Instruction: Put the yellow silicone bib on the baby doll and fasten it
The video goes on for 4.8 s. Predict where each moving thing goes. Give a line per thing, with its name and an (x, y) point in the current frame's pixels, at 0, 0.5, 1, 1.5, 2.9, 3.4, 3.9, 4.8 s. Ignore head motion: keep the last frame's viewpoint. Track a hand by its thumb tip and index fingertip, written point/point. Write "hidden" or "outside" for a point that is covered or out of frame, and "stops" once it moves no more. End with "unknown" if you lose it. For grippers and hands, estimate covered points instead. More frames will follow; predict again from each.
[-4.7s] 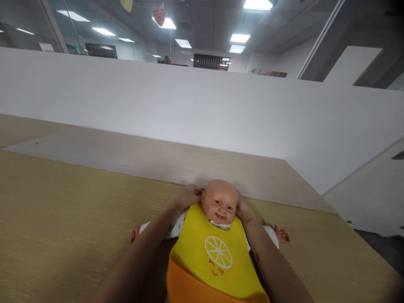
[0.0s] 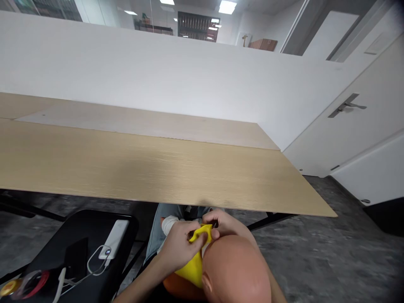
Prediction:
baby doll in white pajamas: (218, 265) (214, 266) (211, 265) (210, 264) (207, 268) (207, 268) stops
yellow silicone bib with orange pocket: (189, 268) (186, 263) (183, 260) (180, 257) stops
right hand: (206, 235)/(208, 234) (207, 231)/(207, 235) (212, 231)/(206, 223) (209, 231)/(206, 230) (201, 224)/(206, 233) (201, 224)/(204, 232) (202, 224)/(205, 232) (203, 220)/(204, 228)

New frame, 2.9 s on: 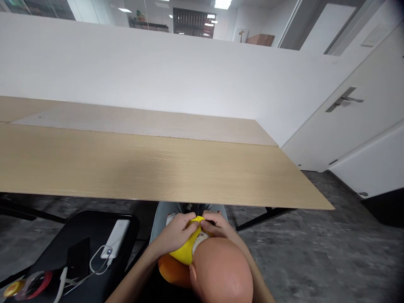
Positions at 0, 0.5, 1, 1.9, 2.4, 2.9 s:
left hand: (198, 221)/(193, 230) (197, 222)/(190, 230) (197, 222)/(190, 231) (193, 222)/(192, 229) (193, 222)/(193, 229) (192, 224)/(203, 224)
right hand: (200, 221)/(206, 230) (200, 221)/(204, 229) (202, 221)/(205, 228) (202, 216)/(204, 225) (202, 215)/(203, 223) (208, 209)/(206, 215)

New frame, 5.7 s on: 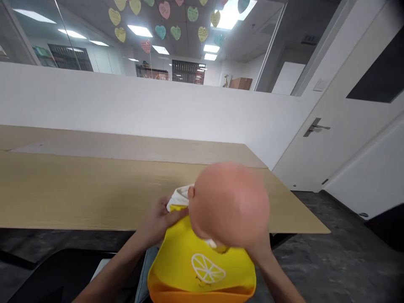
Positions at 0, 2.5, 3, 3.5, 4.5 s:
baby doll in white pajamas: (215, 236) (198, 198) stops
yellow silicone bib with orange pocket: (202, 266) (198, 195) (198, 192) (197, 189) (199, 187)

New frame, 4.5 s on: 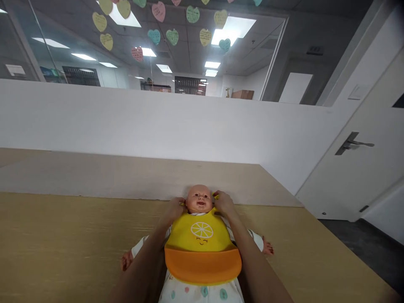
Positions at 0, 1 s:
left hand: (187, 209)/(188, 208) (191, 196)/(193, 198)
right hand: (217, 202)/(214, 196) (212, 200)/(205, 197)

